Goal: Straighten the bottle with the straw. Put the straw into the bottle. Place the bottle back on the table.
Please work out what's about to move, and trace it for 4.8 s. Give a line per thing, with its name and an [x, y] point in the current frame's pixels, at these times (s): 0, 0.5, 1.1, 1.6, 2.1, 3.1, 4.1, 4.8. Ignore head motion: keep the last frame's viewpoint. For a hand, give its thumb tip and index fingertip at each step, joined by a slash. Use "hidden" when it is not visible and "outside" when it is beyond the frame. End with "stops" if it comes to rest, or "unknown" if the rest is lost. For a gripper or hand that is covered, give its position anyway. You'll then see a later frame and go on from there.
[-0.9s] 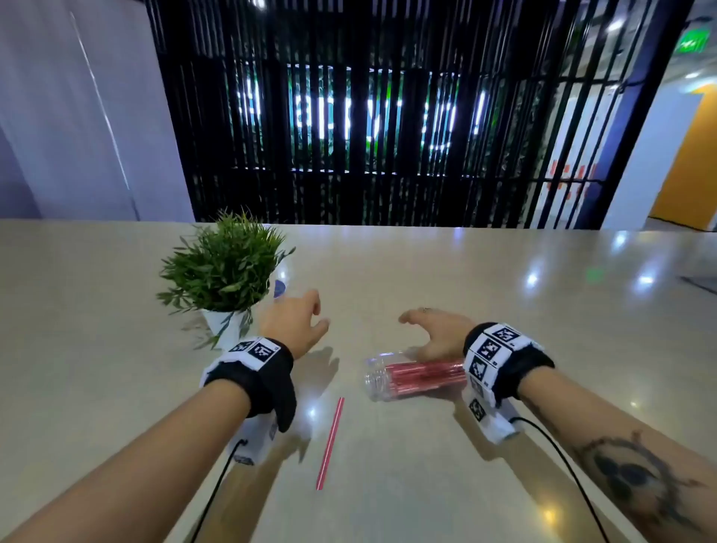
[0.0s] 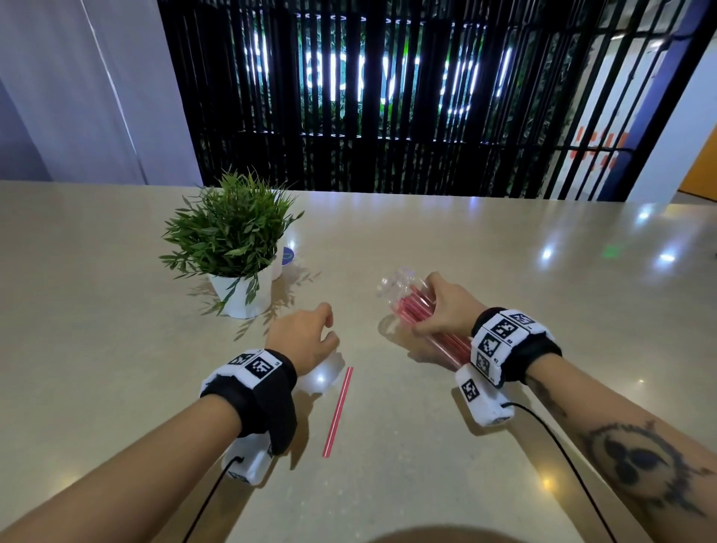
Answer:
clear bottle of red straws: [427, 322] [438, 291] [429, 297] [426, 299] [417, 301] [418, 302] [383, 272] [349, 268]
single red straw: [337, 412] [337, 412] [355, 389] [335, 358] [376, 151] hidden hidden hidden
left hand: [334, 328]/[327, 317] [352, 350]/[332, 343] [345, 387]/[337, 389] [340, 333]/[342, 337] [366, 140]/[371, 134] [407, 203]/[401, 191] [379, 279]/[365, 242] [311, 287]/[329, 254]
right hand: [409, 333]/[422, 298] [417, 280]/[439, 256] [406, 286]/[434, 260] [404, 288]/[435, 261] [395, 288]/[423, 259] [394, 286]/[419, 254] [382, 264]/[394, 242] [350, 269]/[361, 260]

